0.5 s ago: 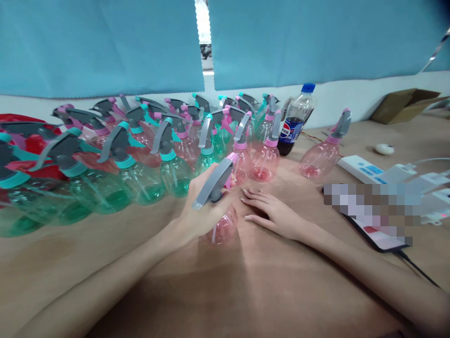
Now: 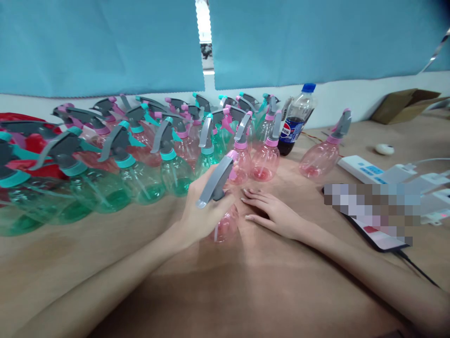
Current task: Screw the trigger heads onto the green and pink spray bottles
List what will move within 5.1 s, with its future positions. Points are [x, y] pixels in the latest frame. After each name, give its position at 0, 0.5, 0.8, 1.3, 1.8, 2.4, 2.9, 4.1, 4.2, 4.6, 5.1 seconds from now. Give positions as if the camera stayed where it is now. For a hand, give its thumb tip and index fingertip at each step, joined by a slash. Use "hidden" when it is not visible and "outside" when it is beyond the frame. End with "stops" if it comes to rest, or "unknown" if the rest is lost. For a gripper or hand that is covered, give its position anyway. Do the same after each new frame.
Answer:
pink spray bottle with grey trigger head: [224, 212] [224, 212] [224, 212] [224, 212] [224, 211] [222, 214] [228, 216] [319, 162] [310, 160] [296, 151] [296, 151]
left hand: [225, 195]/[228, 188] [226, 195]/[226, 191] [225, 195]/[227, 188] [226, 195]/[228, 185] [226, 195]/[229, 182] [227, 195]/[225, 192] [231, 197]/[236, 177] [307, 200]/[300, 177] [297, 202]/[293, 184] [282, 199]/[281, 189] [286, 200]/[286, 191]
right hand: [247, 219]/[240, 200] [247, 219]/[240, 201] [247, 219]/[240, 201] [247, 219]/[240, 201] [247, 219]/[240, 200] [248, 222]/[242, 202] [235, 250]/[235, 206] [307, 178]/[319, 151] [300, 173]/[312, 150] [290, 162]/[298, 148] [325, 152]/[329, 144]

